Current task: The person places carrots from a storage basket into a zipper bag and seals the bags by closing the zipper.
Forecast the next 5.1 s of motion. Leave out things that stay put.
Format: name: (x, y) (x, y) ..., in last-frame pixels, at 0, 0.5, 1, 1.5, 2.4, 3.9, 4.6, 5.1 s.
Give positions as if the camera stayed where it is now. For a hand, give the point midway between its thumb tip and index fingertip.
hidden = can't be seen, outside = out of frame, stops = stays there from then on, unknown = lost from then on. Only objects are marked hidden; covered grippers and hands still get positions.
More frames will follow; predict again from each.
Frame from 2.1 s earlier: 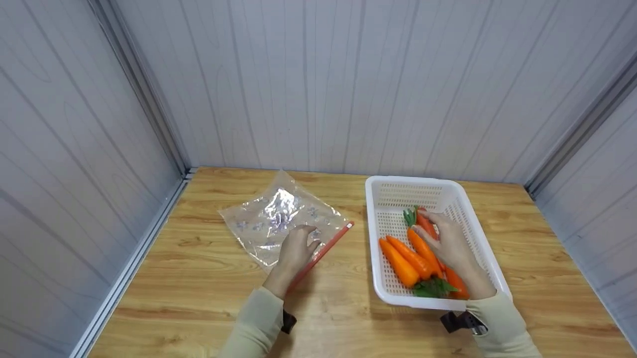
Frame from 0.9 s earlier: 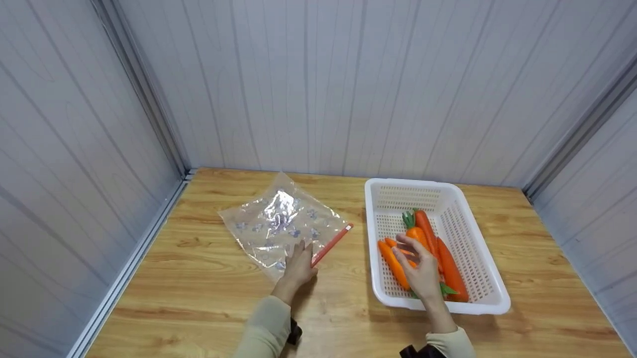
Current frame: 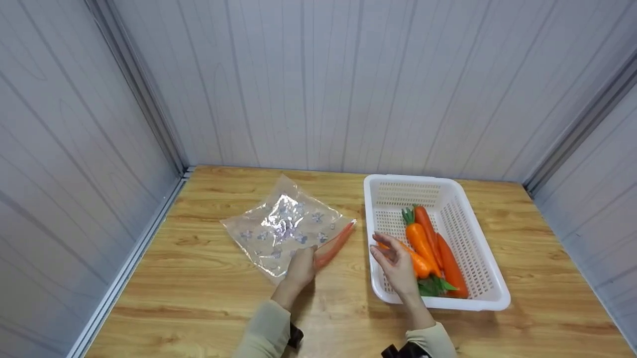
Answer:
clear zipper bag with red seal: (287, 228) (294, 232) (308, 233) (314, 234) stops
left hand: (314, 252) (321, 246) (332, 246) (335, 246) (324, 232) (325, 226) stops
right hand: (370, 240) (361, 238) (357, 232) (355, 235) (358, 242) (360, 238) (380, 220) (402, 208)

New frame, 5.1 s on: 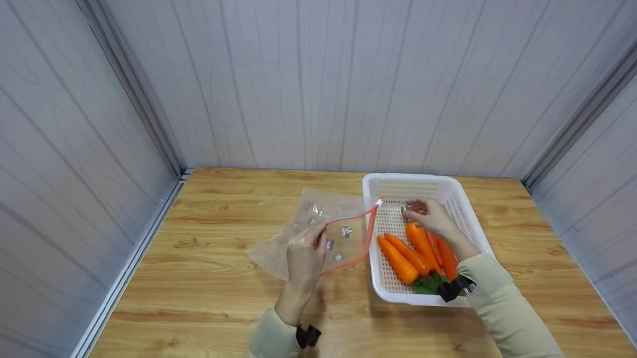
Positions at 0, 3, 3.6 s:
dark orange carrot with short stem: (433, 239) (428, 221) hidden
right hand: (401, 207) (423, 216) unknown

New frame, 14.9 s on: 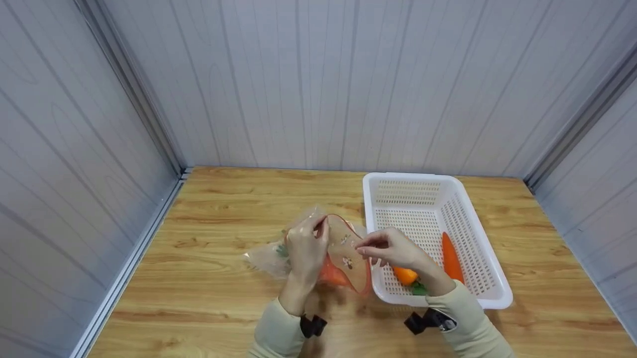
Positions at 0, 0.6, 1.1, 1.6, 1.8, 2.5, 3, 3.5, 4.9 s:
large dark orange carrot: (452, 263) (452, 263) (452, 263) (452, 263) (449, 264) (443, 262) (442, 263) (441, 262) (439, 245)
right hand: (355, 249) (392, 236) (418, 243) (435, 250) (439, 251) (442, 262) (444, 267) (444, 266) (442, 246)

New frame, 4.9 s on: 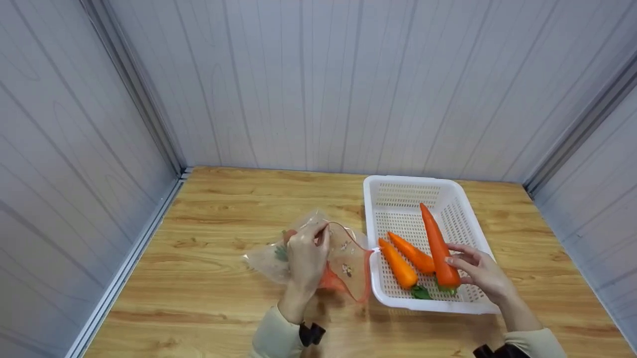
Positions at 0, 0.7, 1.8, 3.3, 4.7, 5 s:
large dark orange carrot: (440, 251) (404, 282) (353, 273) (334, 262) (332, 268) (332, 268)
right hand: (442, 251) (411, 280) (354, 268) (341, 243) (408, 228) (418, 232)

